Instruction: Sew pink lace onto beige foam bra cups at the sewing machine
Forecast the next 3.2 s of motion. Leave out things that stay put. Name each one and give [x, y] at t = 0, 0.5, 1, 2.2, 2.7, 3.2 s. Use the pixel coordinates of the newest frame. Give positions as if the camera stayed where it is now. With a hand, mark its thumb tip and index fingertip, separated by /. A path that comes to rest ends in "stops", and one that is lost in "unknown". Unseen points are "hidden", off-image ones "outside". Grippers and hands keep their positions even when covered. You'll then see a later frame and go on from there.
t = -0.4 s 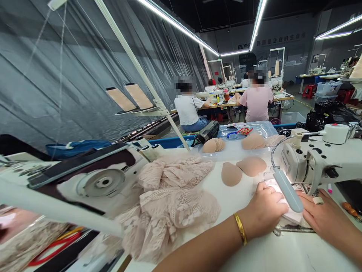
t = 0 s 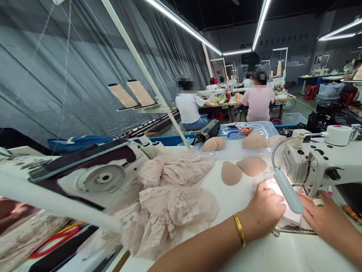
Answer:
beige foam bra cup with pink lace: [284, 202] [285, 202] [286, 201] [277, 186] [273, 188] [273, 188]
pink lace piece: [195, 206] [195, 206] [195, 206] [195, 206] [195, 206] outside
left hand: [275, 208]/[275, 214] [275, 208]/[276, 214] [274, 209]/[279, 214] [277, 200]/[276, 204] [254, 270]/[253, 246] outside
right hand: [308, 211]/[299, 213] [309, 206]/[302, 203] [314, 203]/[302, 200] [301, 210]/[294, 214] unknown

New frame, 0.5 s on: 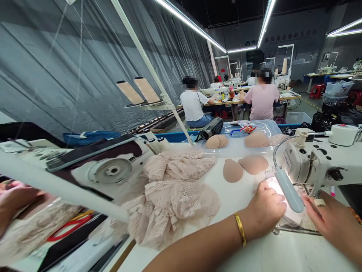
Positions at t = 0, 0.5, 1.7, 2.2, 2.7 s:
beige foam bra cup with pink lace: [286, 201] [286, 200] [278, 185] [273, 187] [273, 187]
pink lace piece: [196, 200] [196, 200] [196, 200] [196, 200] outside
left hand: [275, 207]/[276, 213] [275, 208]/[279, 212] [278, 199]/[277, 203] [252, 266]/[252, 243] outside
right hand: [310, 206]/[303, 203] [315, 204]/[303, 200] [302, 210]/[294, 214] unknown

